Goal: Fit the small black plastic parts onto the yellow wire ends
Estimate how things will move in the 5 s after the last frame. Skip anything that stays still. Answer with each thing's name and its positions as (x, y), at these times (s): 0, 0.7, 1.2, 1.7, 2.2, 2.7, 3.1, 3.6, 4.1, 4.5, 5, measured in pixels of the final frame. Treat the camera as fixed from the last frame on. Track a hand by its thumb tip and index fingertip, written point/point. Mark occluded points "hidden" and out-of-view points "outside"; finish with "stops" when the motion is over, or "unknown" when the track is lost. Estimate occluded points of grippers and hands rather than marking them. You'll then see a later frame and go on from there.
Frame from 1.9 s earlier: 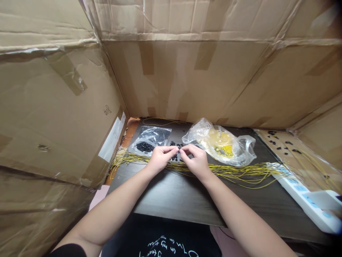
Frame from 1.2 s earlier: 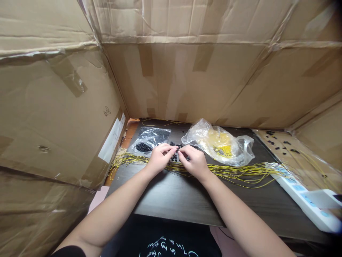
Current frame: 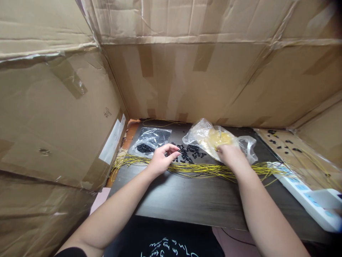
yellow wire with black connector end: (180, 151) (181, 153) (180, 150) (180, 151) (183, 153) (184, 153) (184, 153) (184, 155) stops
small yellow plastic part: hidden hidden hidden (220, 145) (197, 144) (186, 153) (185, 155) (186, 154) (186, 154) (186, 154) (189, 154)
left hand: (180, 153)/(179, 151) (181, 155)/(179, 154) (178, 151)/(179, 148) (180, 153)/(181, 151) (180, 157)/(184, 153) (181, 157)/(185, 153) (182, 157)/(186, 152) (185, 157)/(186, 153) (185, 156)/(185, 153) (185, 155)/(186, 152) (185, 156)/(187, 155)
right hand: (219, 153)/(216, 153) (216, 151)/(214, 151) (218, 149)/(215, 150) (223, 148)/(218, 145) (202, 146)/(199, 143) (188, 157)/(185, 153) (188, 158)/(184, 152) (189, 158)/(186, 152) (188, 158)/(185, 152) (189, 157)/(186, 151) (191, 157)/(188, 152)

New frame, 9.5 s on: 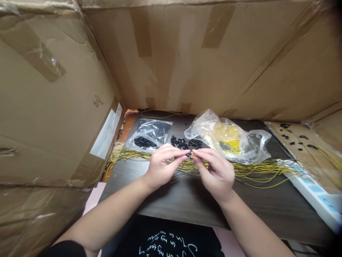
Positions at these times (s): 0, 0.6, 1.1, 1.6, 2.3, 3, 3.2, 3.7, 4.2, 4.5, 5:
yellow wire with black connector end: (189, 153) (189, 155) (189, 155) (189, 155) (192, 165) (192, 166) (192, 165) (192, 163) (191, 162) (190, 159) (190, 156)
small yellow plastic part: (192, 153) (191, 155) (192, 156) (191, 157) (194, 166) (194, 167) (194, 167) (194, 164) (194, 162) (194, 160) (192, 157)
left hand: (188, 157)/(193, 152) (189, 158)/(192, 153) (189, 158)/(192, 153) (189, 159)/(191, 154) (187, 169)/(194, 165) (190, 168)/(195, 166) (190, 168)/(196, 165) (191, 166)/(197, 163) (190, 165)/(192, 161) (190, 161)/(190, 158) (190, 160)/(191, 152)
right hand: (195, 157)/(192, 152) (194, 159)/(190, 153) (194, 159)/(192, 153) (194, 160)/(191, 153) (197, 168)/(195, 162) (196, 169)/(193, 164) (197, 168)/(193, 162) (198, 165)/(190, 159) (195, 163)/(191, 160) (197, 163)/(196, 158) (195, 162)/(192, 158)

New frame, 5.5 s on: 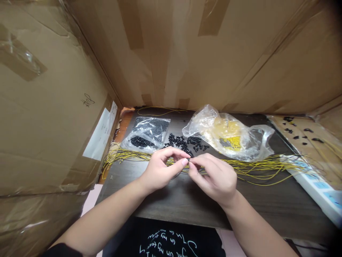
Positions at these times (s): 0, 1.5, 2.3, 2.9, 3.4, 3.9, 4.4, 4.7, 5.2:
left hand: (188, 161)/(189, 158) (184, 167)/(187, 165) (184, 165)/(189, 164) (182, 163)/(189, 164) (182, 162)/(187, 162) (184, 164)/(187, 164) (183, 163)/(184, 164) (181, 159)/(182, 160) (181, 160)/(181, 161)
right hand: (191, 163)/(190, 164) (192, 168)/(189, 166) (196, 162)/(192, 161) (194, 167)/(190, 166) (193, 167)/(190, 164) (192, 167)/(191, 168) (193, 165)/(190, 164) (192, 163)/(185, 156) (188, 165)/(187, 168)

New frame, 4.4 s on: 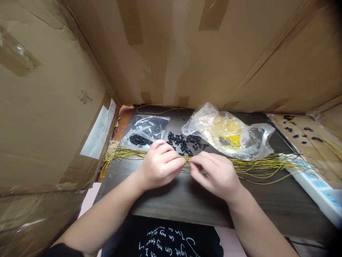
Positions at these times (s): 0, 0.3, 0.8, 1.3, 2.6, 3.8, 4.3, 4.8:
yellow wire with black connector end: (185, 161) (183, 156) (184, 158) (185, 154) (184, 152) (186, 156) stops
left hand: (182, 162)/(183, 162) (180, 158)/(181, 159) (180, 159)/(180, 160) (184, 159)/(186, 150) (185, 154)/(186, 154) (186, 158)/(188, 155) (187, 159)/(189, 155) (188, 160)/(190, 157)
right hand: (192, 164)/(189, 163) (191, 162)/(184, 155) (187, 163)/(186, 166) (189, 161)/(190, 166) (186, 157)/(185, 159) (190, 163)/(189, 159) (190, 163)/(189, 160) (189, 163)/(191, 162)

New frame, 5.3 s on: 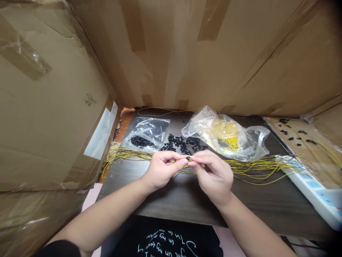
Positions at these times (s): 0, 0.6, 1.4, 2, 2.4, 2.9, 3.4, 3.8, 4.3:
yellow wire with black connector end: (188, 159) (185, 157) (158, 133) (164, 136) (166, 137) (168, 139) (174, 144) (178, 148) (177, 148)
small yellow plastic part: (190, 160) (187, 156) (161, 132) (166, 135) (168, 137) (169, 138) (176, 144) (180, 147) (179, 147)
small black plastic part: hidden hidden hidden hidden (180, 139) (180, 139) (179, 145) (181, 148) (180, 149)
left hand: (189, 161)/(189, 162) (186, 161)/(188, 161) (162, 133)/(161, 134) (166, 137)/(165, 137) (167, 138)/(167, 138) (169, 139)/(169, 140) (175, 146)/(176, 145) (181, 150)/(180, 149) (179, 150)/(178, 149)
right hand: (190, 162)/(191, 162) (187, 154)/(188, 161) (186, 140)/(182, 140) (182, 143)/(181, 143) (182, 142)/(179, 142) (185, 141)/(179, 139) (180, 144)/(179, 145) (179, 148)/(181, 147) (182, 149)/(179, 148)

